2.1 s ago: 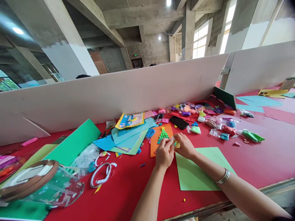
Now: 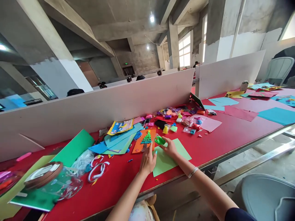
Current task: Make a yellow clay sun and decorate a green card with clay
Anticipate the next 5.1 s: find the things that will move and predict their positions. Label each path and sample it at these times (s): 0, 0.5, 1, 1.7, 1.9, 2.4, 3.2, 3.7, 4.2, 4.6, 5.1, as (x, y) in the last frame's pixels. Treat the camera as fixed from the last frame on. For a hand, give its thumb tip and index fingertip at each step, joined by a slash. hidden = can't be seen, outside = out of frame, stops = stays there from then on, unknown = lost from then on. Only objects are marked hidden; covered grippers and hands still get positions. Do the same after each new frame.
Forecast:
green clay packet: (160, 141) (158, 147) (158, 150) (157, 149) (157, 150) (155, 151) (157, 151) (156, 151) (154, 152) (156, 151) (156, 150)
left hand: (155, 152)/(153, 143) (151, 156)/(153, 148) (153, 151)/(154, 147) (153, 153)/(154, 150) (151, 154)/(153, 155) (150, 154)/(151, 152) (154, 155)/(153, 152) (154, 155)/(153, 152) (156, 154)/(153, 154) (156, 153)/(153, 152) (154, 153)/(154, 152)
right hand: (160, 145)/(160, 137) (159, 151)/(157, 142) (157, 155)/(156, 144) (157, 155)/(156, 145) (157, 154)/(156, 145) (157, 155)/(154, 146) (157, 155)/(156, 147) (158, 156)/(157, 148) stops

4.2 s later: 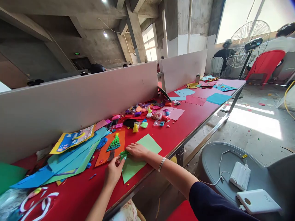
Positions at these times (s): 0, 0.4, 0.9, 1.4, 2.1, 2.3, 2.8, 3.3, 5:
left hand: (125, 157)/(122, 159) (124, 157)/(122, 156) (123, 157)/(123, 156) (122, 156)/(122, 154) (118, 160)/(118, 159) (115, 161)/(116, 159) (108, 167)/(109, 165) (115, 163)/(115, 156) (123, 162)/(124, 161)
right hand: (127, 157)/(126, 152) (127, 156)/(127, 151) (128, 156)/(128, 150) (126, 150)/(131, 155) (128, 146)/(135, 150) (128, 146)/(134, 150) (128, 143)/(134, 149) (126, 147)/(133, 151) (126, 158)/(130, 157)

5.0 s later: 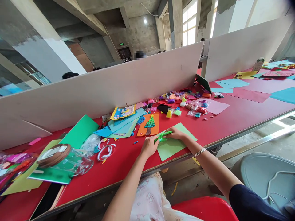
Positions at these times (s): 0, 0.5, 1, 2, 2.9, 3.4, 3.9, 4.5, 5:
green clay packet: (163, 135) (164, 132) (164, 133) (172, 121) (172, 121) (172, 121) (171, 122) (164, 129) (163, 136)
left hand: (159, 139)/(160, 139) (151, 134)/(153, 134) (155, 136)/(157, 136) (154, 125)/(158, 128) (151, 135)/(153, 134) (155, 139)/(158, 136) (158, 140)/(161, 138) (155, 138)/(157, 133) (162, 140)/(160, 140)
right hand: (163, 137)/(165, 137) (163, 133)/(168, 135) (163, 133)/(167, 136) (157, 143)/(159, 136) (165, 126)/(167, 132) (167, 141)/(168, 144) (168, 119)/(174, 118) (164, 132)/(165, 133) (165, 141)/(166, 139)

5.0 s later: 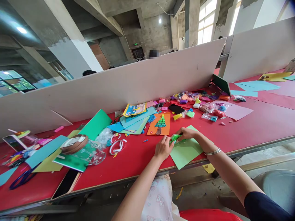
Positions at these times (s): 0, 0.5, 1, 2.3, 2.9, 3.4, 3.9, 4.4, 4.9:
left hand: (173, 142)/(171, 141) (172, 140)/(171, 142) (167, 138)/(168, 141) (173, 142)/(175, 138) (175, 143)/(176, 141) (179, 142)/(177, 139) (177, 140)/(175, 143) (169, 138)/(167, 140) (159, 135)/(159, 134)
right hand: (177, 143)/(177, 141) (175, 141)/(178, 140) (176, 137)/(180, 137) (180, 140)/(178, 141) (181, 143)/(178, 143) (181, 145)/(180, 144) (179, 140)/(179, 141) (178, 137)/(178, 138) (177, 136)/(178, 137)

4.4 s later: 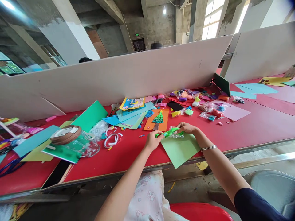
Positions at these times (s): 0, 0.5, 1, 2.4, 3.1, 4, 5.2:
green clay packet: (173, 132) (173, 130) (171, 127) (168, 129) (174, 125) (174, 125) (176, 127)
left hand: (165, 134)/(163, 136) (156, 131)/(156, 130) (159, 130)/(160, 130) (159, 132)/(161, 132) (161, 134)/(160, 135) (161, 135)/(161, 136) (163, 137)/(162, 142)
right hand: (175, 134)/(175, 135) (174, 133)/(174, 134) (170, 128)/(168, 122) (167, 128)/(167, 130) (173, 123)/(173, 124) (174, 122)/(174, 124) (175, 122)/(176, 125)

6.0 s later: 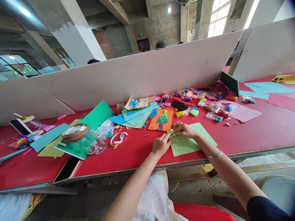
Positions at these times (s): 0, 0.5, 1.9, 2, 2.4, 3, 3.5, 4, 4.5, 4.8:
green clay packet: (177, 130) (177, 127) (181, 130) (181, 130) (181, 126) (175, 131) (174, 132) (174, 132) (176, 134) (176, 134)
green clay lump: (169, 136) (171, 135) (173, 141) (173, 141) (174, 140) (165, 132) (165, 134) (169, 138) (169, 140) hidden
left hand: (171, 139)/(170, 135) (169, 138)/(169, 138) (175, 142)/(171, 136) (176, 143)/(170, 139) (176, 142)/(172, 140) (165, 133)/(164, 131) (168, 132)/(167, 134) (171, 134)/(171, 133) (172, 137)/(174, 133) (172, 138)/(176, 131)
right hand: (173, 136)/(173, 135) (179, 127)/(180, 122) (177, 137)/(177, 127) (177, 136)/(177, 127) (176, 130)/(176, 119) (173, 136)/(169, 129) (171, 137)/(167, 129) (172, 137)/(170, 131) (175, 137)/(174, 135) (175, 135)/(175, 134)

